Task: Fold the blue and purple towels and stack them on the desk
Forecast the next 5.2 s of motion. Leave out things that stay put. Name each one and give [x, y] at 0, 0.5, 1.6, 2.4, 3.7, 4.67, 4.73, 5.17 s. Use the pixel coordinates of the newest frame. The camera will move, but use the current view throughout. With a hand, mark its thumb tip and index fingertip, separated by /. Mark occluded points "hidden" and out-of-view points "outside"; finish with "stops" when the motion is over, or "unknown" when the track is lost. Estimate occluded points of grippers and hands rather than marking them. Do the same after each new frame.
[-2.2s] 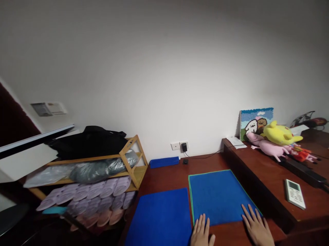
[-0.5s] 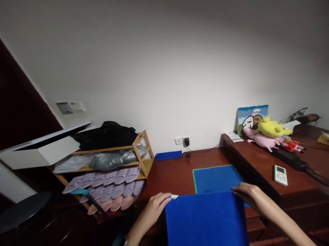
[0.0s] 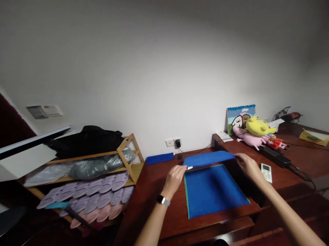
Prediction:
royal blue towel with white tag: [208, 159] [213, 187] [209, 172] [205, 162] stops
stack of light blue and green towels: [213, 190] [213, 190] [187, 178] [187, 165] stops
royal blue towel with white tag: [160, 158] [160, 158] [160, 158] [160, 158] [164, 207] [162, 213] [162, 213] [192, 215]
left hand: [184, 170]/[188, 167] [195, 214]/[199, 214] [149, 200]/[149, 192] [148, 202]/[149, 193] [177, 220]/[176, 218] [174, 236]/[176, 232] [177, 242]/[178, 234] [158, 237]/[165, 228]
right hand: [237, 159]/[233, 156] [242, 202]/[237, 200] [198, 174]/[199, 168] [177, 163]/[175, 160] outside/[168, 234] [178, 218]/[176, 217] [178, 213]/[176, 215] [211, 188]/[212, 192]

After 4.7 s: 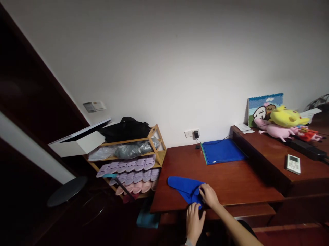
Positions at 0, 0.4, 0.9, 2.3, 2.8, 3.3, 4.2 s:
royal blue towel with white tag: [187, 188] [213, 191] [210, 206] [206, 186] [206, 190] stops
left hand: [201, 209]/[201, 205] [186, 203]/[190, 198] [141, 193]/[146, 194] [157, 209]/[162, 205] [156, 216]/[161, 211] [171, 181]/[173, 178] [172, 176]/[170, 170]
right hand: [201, 189]/[199, 190] [232, 170]/[233, 174] [293, 177]/[292, 177] [256, 198]/[259, 206] [261, 198]/[264, 206] [233, 174]/[233, 170] [234, 170]/[235, 164]

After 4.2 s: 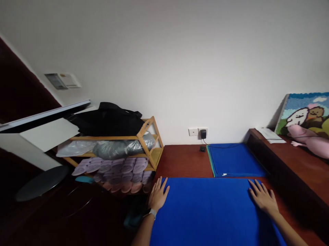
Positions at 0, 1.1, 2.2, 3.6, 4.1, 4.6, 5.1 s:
right hand: [251, 189]/[251, 180] [252, 191]/[251, 181] [182, 197]/[184, 184] [252, 189]/[251, 178] [199, 189]/[199, 178] [256, 190]/[255, 181] [219, 188]/[219, 178]

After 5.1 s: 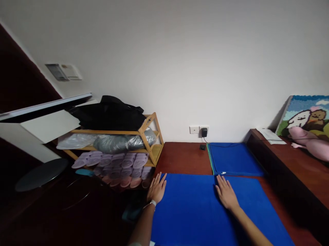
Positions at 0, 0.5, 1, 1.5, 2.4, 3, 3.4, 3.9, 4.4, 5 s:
right hand: [218, 186]/[218, 176] [253, 189]/[254, 180] [209, 180]/[210, 171] [219, 179]/[220, 171] [253, 188]/[253, 176] [204, 189]/[204, 178] [254, 190]/[255, 177] [191, 186]/[191, 175] [250, 188]/[249, 180] [187, 190]/[188, 178]

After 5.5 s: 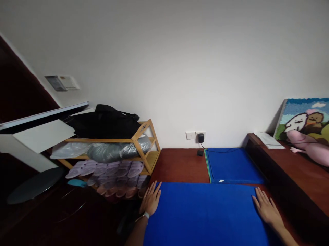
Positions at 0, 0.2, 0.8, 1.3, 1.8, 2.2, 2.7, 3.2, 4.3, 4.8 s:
royal blue towel with white tag: [209, 216] [209, 216] [209, 216] [209, 216] [209, 216] [209, 216] [209, 216] [209, 216] [209, 216] [202, 212]
right hand: [253, 201]/[254, 191] [255, 200]/[256, 190] [183, 214]/[184, 198] [273, 223]/[276, 205] [188, 239]/[188, 217] [260, 237]/[258, 221] [258, 200]/[256, 191] [256, 199]/[257, 189] [256, 197]/[256, 187] [257, 196]/[253, 187]

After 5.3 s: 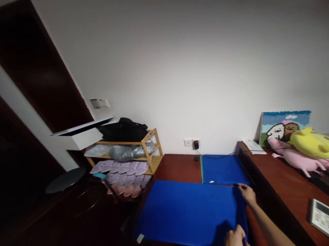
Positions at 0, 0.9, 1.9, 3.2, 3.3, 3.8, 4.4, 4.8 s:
royal blue towel with white tag: [194, 212] [179, 215] [171, 212] [182, 194] [184, 194] [201, 219] [182, 205] [182, 204]
left hand: outside/[248, 239] [141, 230]/[142, 235] [122, 230]/[124, 232] [139, 180]/[138, 180] [140, 181]/[140, 180] [145, 216]/[147, 223] [151, 222]/[153, 224] [148, 222]/[150, 223]
right hand: [240, 187]/[238, 186] [157, 177]/[159, 176] [154, 177]/[157, 177] [210, 183]/[210, 179] [212, 184]/[211, 181] [230, 195]/[227, 192] [179, 208]/[177, 201] [197, 238]/[195, 223]

